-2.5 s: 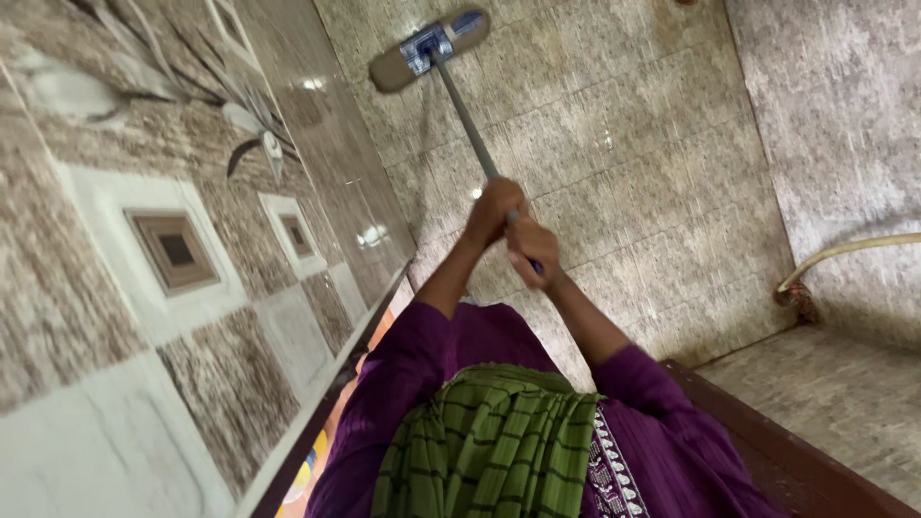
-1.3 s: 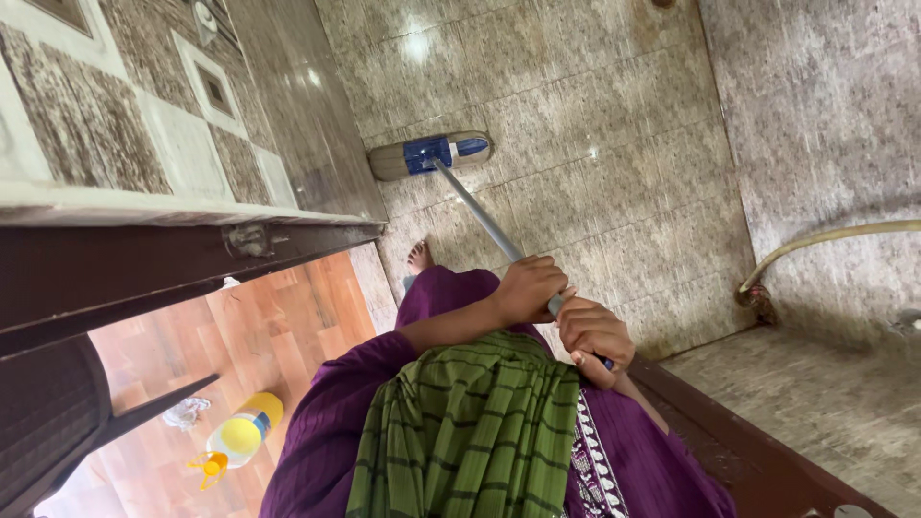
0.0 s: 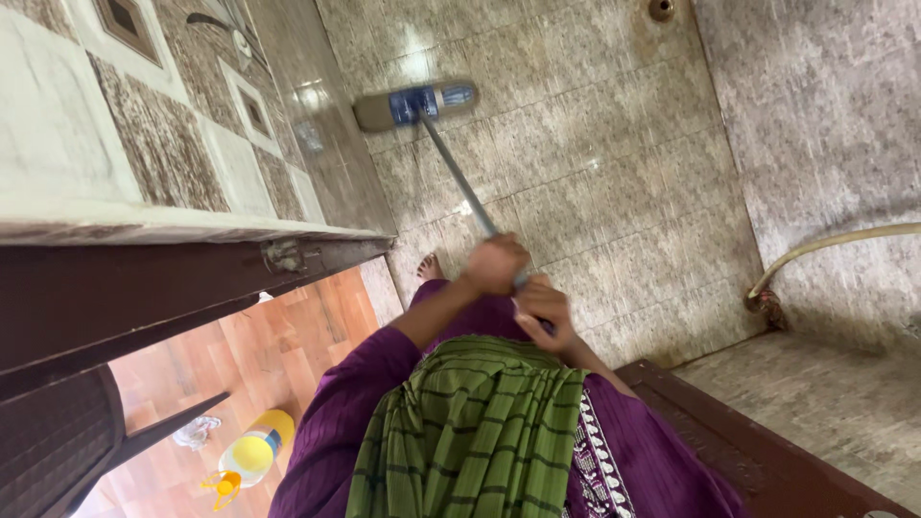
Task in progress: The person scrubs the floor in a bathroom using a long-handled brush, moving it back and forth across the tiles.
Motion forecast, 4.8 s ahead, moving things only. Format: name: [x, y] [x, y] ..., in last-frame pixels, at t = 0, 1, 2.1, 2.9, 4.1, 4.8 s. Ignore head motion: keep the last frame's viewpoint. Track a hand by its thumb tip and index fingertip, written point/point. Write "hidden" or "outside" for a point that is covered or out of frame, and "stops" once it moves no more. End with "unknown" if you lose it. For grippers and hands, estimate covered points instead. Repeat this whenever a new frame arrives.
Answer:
long-handled floor brush with grey pole and blue head: [459, 177] [405, 88] [457, 218] [375, 65] [491, 281] [407, 109]
left hand: [517, 273]/[516, 267] [473, 175]/[464, 168] [557, 278]/[549, 273] [435, 146]/[434, 145] [586, 381]/[576, 370] [457, 199]/[455, 197]
right hand: [518, 317]/[528, 320] [461, 183]/[466, 192] [576, 328]/[582, 333] [423, 169]/[429, 174] [623, 473]/[615, 464] [451, 228]/[451, 234]

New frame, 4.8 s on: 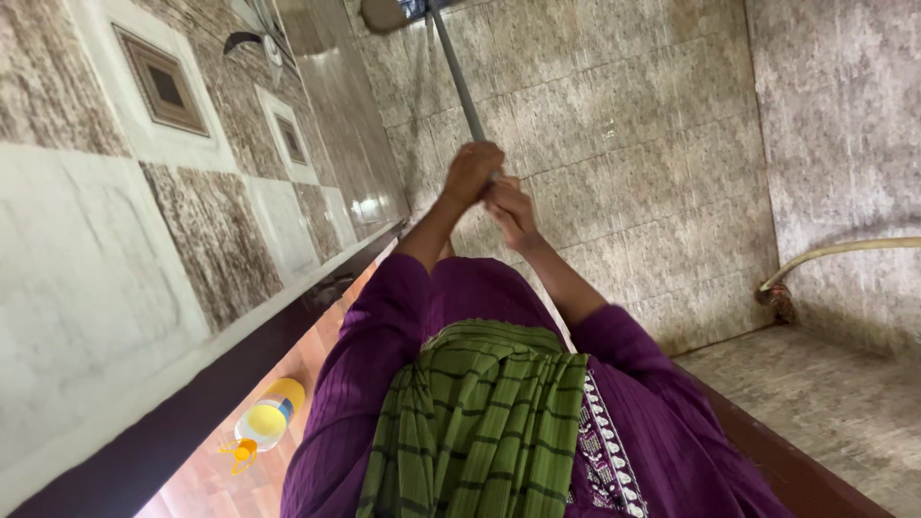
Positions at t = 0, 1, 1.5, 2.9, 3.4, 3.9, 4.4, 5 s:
long-handled floor brush with grey pole and blue head: [455, 69] [546, 261] [500, 164] [564, 236] [510, 184] [446, 81] [492, 151] [519, 191]
left hand: [495, 172]/[494, 171] [620, 363]/[619, 351] [597, 267]/[580, 268] [641, 348]/[645, 338] [594, 299]/[583, 296] [479, 178]/[471, 173] [569, 252]/[561, 252] [607, 312]/[599, 300]
right hand: [494, 207]/[493, 213] [691, 435]/[676, 443] [621, 327]/[599, 328] [730, 416]/[709, 421] [636, 376]/[619, 369] [473, 220]/[474, 217] [580, 304]/[584, 312] [643, 369]/[639, 372]

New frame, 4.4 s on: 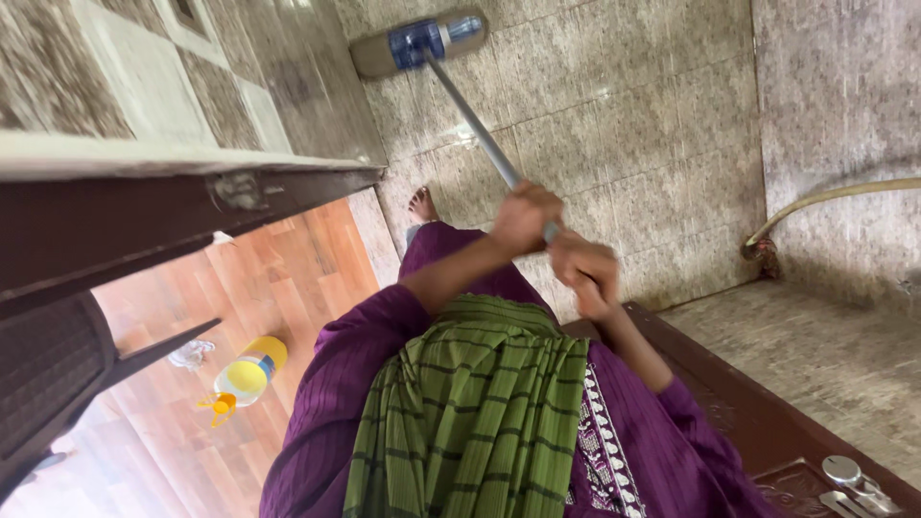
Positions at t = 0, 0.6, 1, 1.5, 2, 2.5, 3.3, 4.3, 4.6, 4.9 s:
long-handled floor brush with grey pole and blue head: [472, 121] [503, 161] [460, 43] [439, 39] [512, 201] [522, 217] [437, 34] [543, 237] [459, 160] [394, 51]
left hand: [561, 222]/[552, 223] [603, 281]/[594, 270] [514, 181]/[509, 171] [486, 156]/[486, 154] [608, 299]/[607, 293] [633, 304]/[626, 298] [474, 160]/[481, 154] [654, 319]/[648, 310] [555, 239]/[551, 236] [457, 150]/[452, 140]
right hand: [572, 275]/[578, 283] [640, 338]/[637, 341] [517, 213]/[521, 214] [486, 202]/[492, 199] [650, 365]/[652, 369] [679, 398]/[674, 384] [467, 201]/[478, 204] [729, 440]/[710, 412] [568, 328]/[564, 323] [439, 191]/[449, 192]

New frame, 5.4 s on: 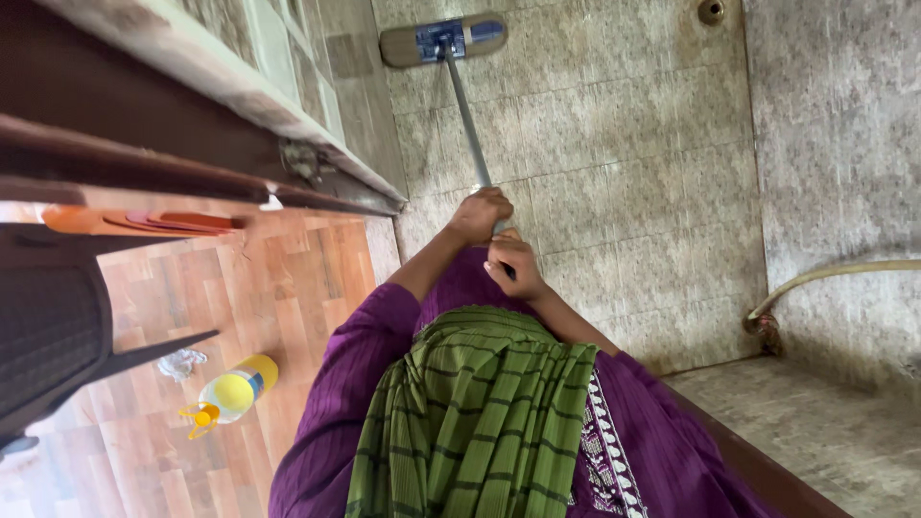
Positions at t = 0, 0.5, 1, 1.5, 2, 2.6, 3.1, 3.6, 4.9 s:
long-handled floor brush with grey pole and blue head: [466, 118] [503, 170] [457, 80] outside [502, 117] [516, 193] [456, 78] [452, 57] [458, 61]
left hand: [497, 228]/[499, 221] [564, 248]/[554, 242] [504, 165]/[494, 162] [497, 87]/[496, 51] [557, 197]/[551, 189] [605, 244]/[590, 245] [508, 143]/[506, 132] [508, 161]/[507, 159] [498, 143]/[498, 126]
right hand: [488, 264]/[501, 268] [560, 285]/[572, 289] [481, 200]/[491, 204] [483, 93]/[489, 87] [550, 245]/[563, 238] [623, 327]/[638, 307] [500, 185]/[519, 185] [498, 198]/[511, 201] [482, 167]/[499, 173]

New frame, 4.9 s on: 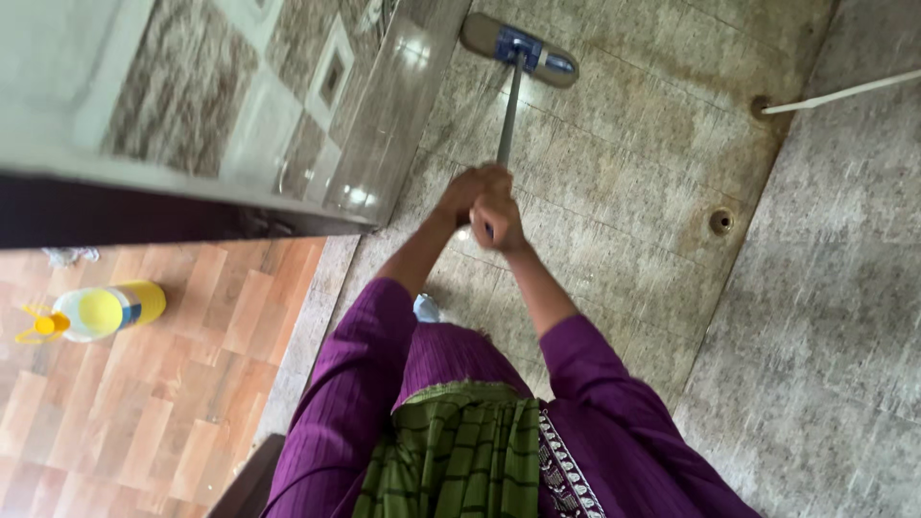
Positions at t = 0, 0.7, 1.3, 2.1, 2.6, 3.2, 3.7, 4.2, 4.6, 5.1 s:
long-handled floor brush with grey pole and blue head: [511, 112] [503, 225] [508, 373] [468, 156] [463, 199] [407, 381] [450, 223] [461, 184] [415, 318] [408, 462]
left hand: [495, 199]/[504, 185] [520, 326]/[515, 323] [562, 455]/[555, 435] [444, 247]/[444, 238] [462, 303]/[454, 288] [438, 451]/[428, 444] [453, 310]/[455, 300] [456, 282]/[458, 276] [465, 388]/[455, 381] outside/[495, 511]
right hand: [474, 207]/[484, 222] [487, 368]/[502, 373] outside [395, 263]/[412, 266] [410, 343]/[421, 343] outside [411, 363]/[426, 366] [412, 324]/[427, 327] [409, 503]/[441, 474] outside

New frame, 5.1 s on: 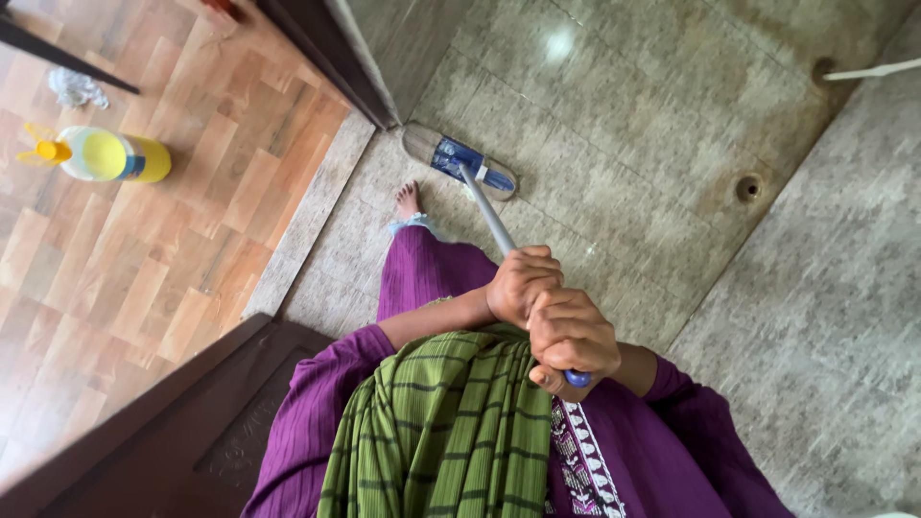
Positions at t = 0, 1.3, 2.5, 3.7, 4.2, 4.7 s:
long-handled floor brush with grey pole and blue head: [486, 210] [388, 279] [445, 113] [315, 221] [443, 83] [476, 66]
left hand: [561, 311]/[546, 297] [397, 372]/[373, 369] [391, 216]/[402, 204] [275, 393]/[261, 405] [390, 211]/[381, 210] [434, 211]/[427, 196]
right hand: [530, 380]/[551, 363] outside/[331, 459] [353, 236]/[353, 244] [295, 307]/[308, 303] [402, 166]/[410, 160] [437, 167]/[434, 153]

